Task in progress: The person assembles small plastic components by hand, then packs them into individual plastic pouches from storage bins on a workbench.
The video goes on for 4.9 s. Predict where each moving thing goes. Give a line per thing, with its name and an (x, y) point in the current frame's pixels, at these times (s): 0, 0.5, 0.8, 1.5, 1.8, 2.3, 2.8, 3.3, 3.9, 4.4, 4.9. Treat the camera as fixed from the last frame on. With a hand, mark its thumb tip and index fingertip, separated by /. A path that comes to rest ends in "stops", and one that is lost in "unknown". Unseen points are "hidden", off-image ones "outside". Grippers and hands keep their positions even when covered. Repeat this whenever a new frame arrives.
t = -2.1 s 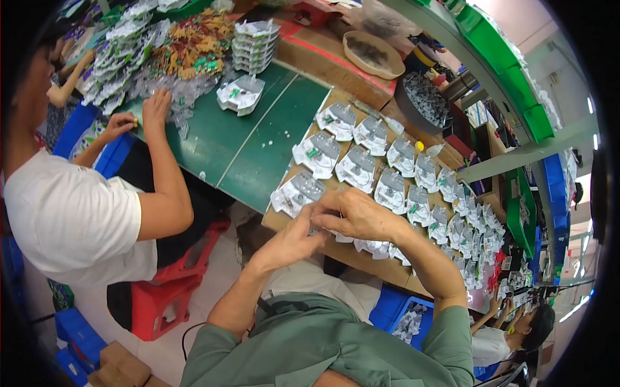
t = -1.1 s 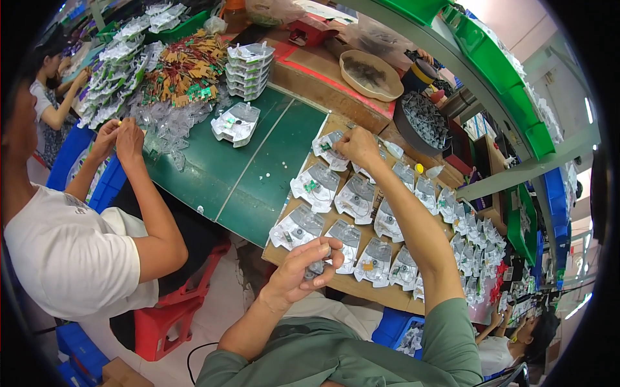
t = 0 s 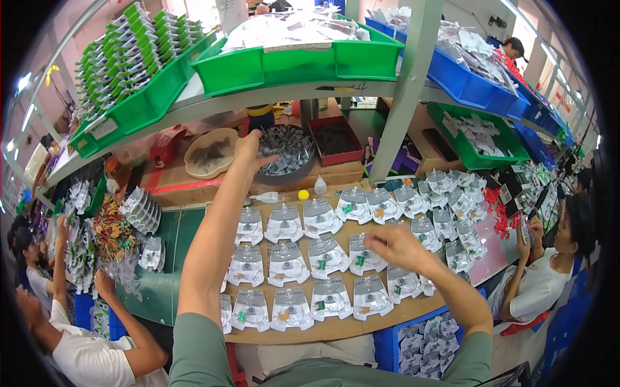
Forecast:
bunch of small metal springs: hidden hidden hidden (338, 138) (294, 251) (296, 272) (307, 276) (320, 277) (330, 277) (348, 278) (353, 295)
left hand: (261, 129)/(259, 133) (287, 291)/(296, 283) (294, 309)/(301, 301) (302, 286)/(310, 275) (283, 236)/(292, 225) (289, 252)/(298, 249) (298, 261)/(309, 255) (314, 265)/(322, 259) (324, 274)/(328, 270) (347, 279)/(347, 272) (351, 291)/(354, 292)
right hand: (370, 243)/(370, 241) (324, 151)/(322, 141) (328, 142)/(325, 138) (333, 132)/(332, 129) (295, 251)/(294, 250) (303, 270)/(300, 262) (319, 277)/(317, 270) (327, 276)/(327, 271) (338, 276)/(335, 271) (354, 278)/(358, 279) (394, 292)/(394, 285)

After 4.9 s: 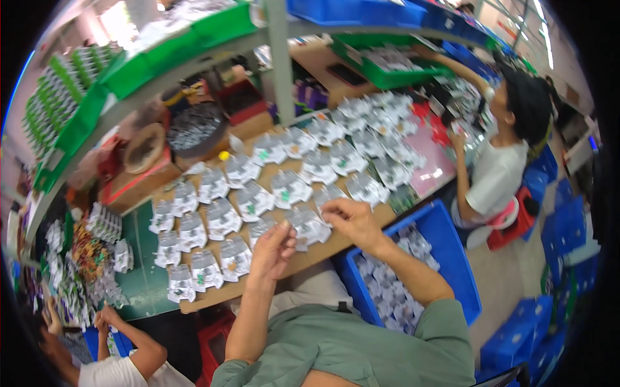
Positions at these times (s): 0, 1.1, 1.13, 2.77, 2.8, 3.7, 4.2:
bunch of small metal springs: (289, 229) (322, 224) (323, 224) (319, 226) (318, 226) (309, 217) (303, 220)
left hand: (285, 225)/(290, 227) (317, 221)/(328, 223) (317, 222)/(327, 224) (315, 221)/(321, 230) (314, 220)/(321, 229) (308, 219)/(313, 217) (300, 218)/(308, 216)
right hand: (327, 217)/(326, 210) (337, 212)/(341, 227) (334, 213)/(337, 230) (359, 163)/(360, 160) (358, 164)/(360, 161) (316, 212)/(320, 217) (341, 135)/(340, 133)

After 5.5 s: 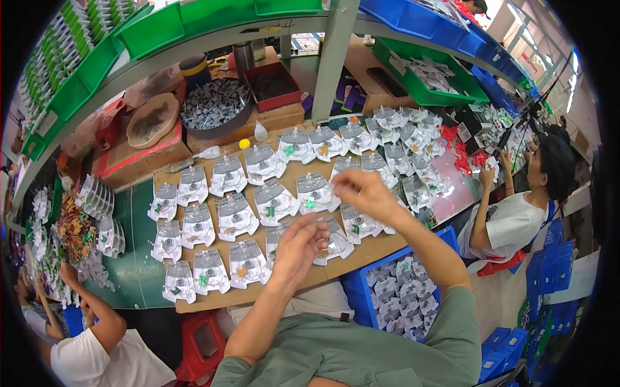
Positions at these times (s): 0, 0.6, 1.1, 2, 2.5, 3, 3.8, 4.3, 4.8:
bunch of small metal springs: (318, 228) (308, 224) (300, 220) (323, 240) (323, 235) (329, 246) (328, 283) (328, 260) (325, 254)
left hand: (313, 224)/(318, 216) (299, 224)/(313, 215) (298, 226)/(311, 213) (331, 247)/(328, 226) (323, 235)/(328, 241) (324, 243)/(333, 251) (327, 280)/(337, 276) (325, 254)/(340, 251) (334, 261)/(334, 250)
right hand: (338, 189)/(337, 183) (334, 148)/(336, 147) (308, 219)/(308, 216) (327, 238)/(325, 244) (333, 236)/(331, 229) (350, 245)/(346, 240) (370, 223)/(371, 220) (368, 222)/(372, 219) (330, 259)/(331, 250)

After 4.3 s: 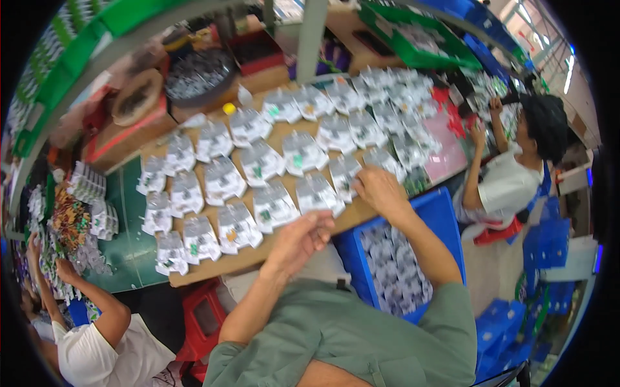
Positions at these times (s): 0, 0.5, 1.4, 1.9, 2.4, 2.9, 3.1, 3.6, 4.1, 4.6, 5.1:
bunch of small metal springs: (318, 222) (315, 216) (316, 205) (317, 195) (316, 195) (321, 208) (316, 215) (312, 219) (308, 211) (295, 202) (279, 209)
left hand: (314, 215)/(329, 213) (325, 223)/(324, 212) (316, 205)/(316, 202) (314, 196)/(314, 193) (313, 194)/(316, 192) (324, 205)/(324, 207) (317, 212)/(320, 213) (311, 218)/(317, 218) (306, 210)/(312, 208) (293, 200)/(298, 199) (276, 209)/(289, 202)
right hand: (358, 184)/(362, 181) (319, 220)/(321, 212) (325, 205)/(320, 196) (327, 196)/(323, 187) (325, 190)/(322, 195) (337, 177)/(339, 173) (347, 144)/(348, 139) (341, 145)/(343, 144) (334, 155)/(339, 151) (308, 188)/(306, 185) (290, 117)/(293, 116)

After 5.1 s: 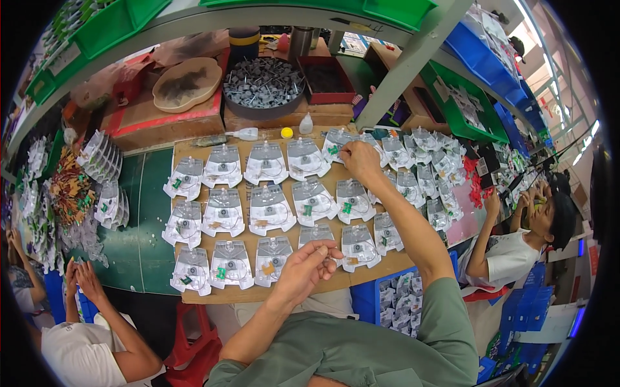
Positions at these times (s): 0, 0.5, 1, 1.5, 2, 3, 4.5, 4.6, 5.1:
bunch of small metal springs: (325, 250) (325, 240) (320, 243) (328, 243) (339, 242) (342, 246) (343, 282) (344, 280) (353, 281)
left hand: (322, 250)/(335, 244) (321, 240)/(332, 233) (316, 229)/(324, 221) (323, 227)/(331, 220) (340, 244)/(340, 235) (340, 247)/(338, 240) (343, 284)/(347, 276) (343, 281)/(347, 274) (348, 279)/(352, 274)
right hand: (343, 153)/(345, 153) (349, 161)/(352, 156) (328, 256)/(332, 245) (337, 251)/(337, 243) (349, 239)/(347, 235) (353, 249)/(350, 250) (356, 206)/(360, 205) (357, 206)/(361, 205) (364, 286)/(362, 275)

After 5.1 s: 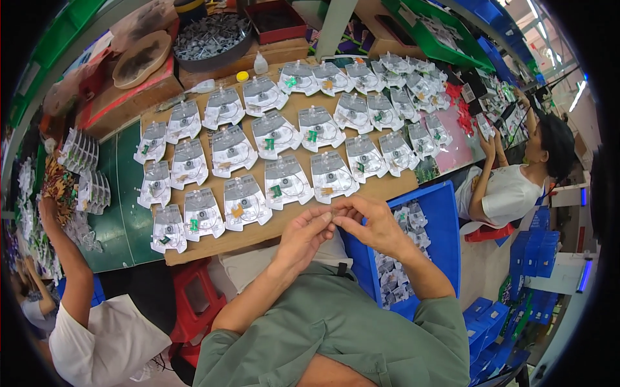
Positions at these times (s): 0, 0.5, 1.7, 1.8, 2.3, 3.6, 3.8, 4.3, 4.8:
bunch of small metal springs: (330, 216) (318, 227) (292, 211) (294, 210) (292, 237) (295, 200) (298, 201) (293, 199) (303, 199)
left hand: (325, 215)/(330, 209) (322, 221)/(331, 211) (283, 200)/(297, 192) (281, 200)/(293, 198) (294, 231)/(304, 221) (288, 201)/(290, 192) (292, 201)/(294, 195) (289, 201)/(289, 200) (296, 203)/(298, 198)
right hand: (341, 219)/(338, 208) (342, 188)/(343, 184) (307, 231)/(299, 227) (318, 204)/(318, 195) (302, 194)/(303, 189) (304, 200)/(301, 200) (308, 198)/(303, 202) (301, 198)/(297, 200) (314, 202)/(314, 193)

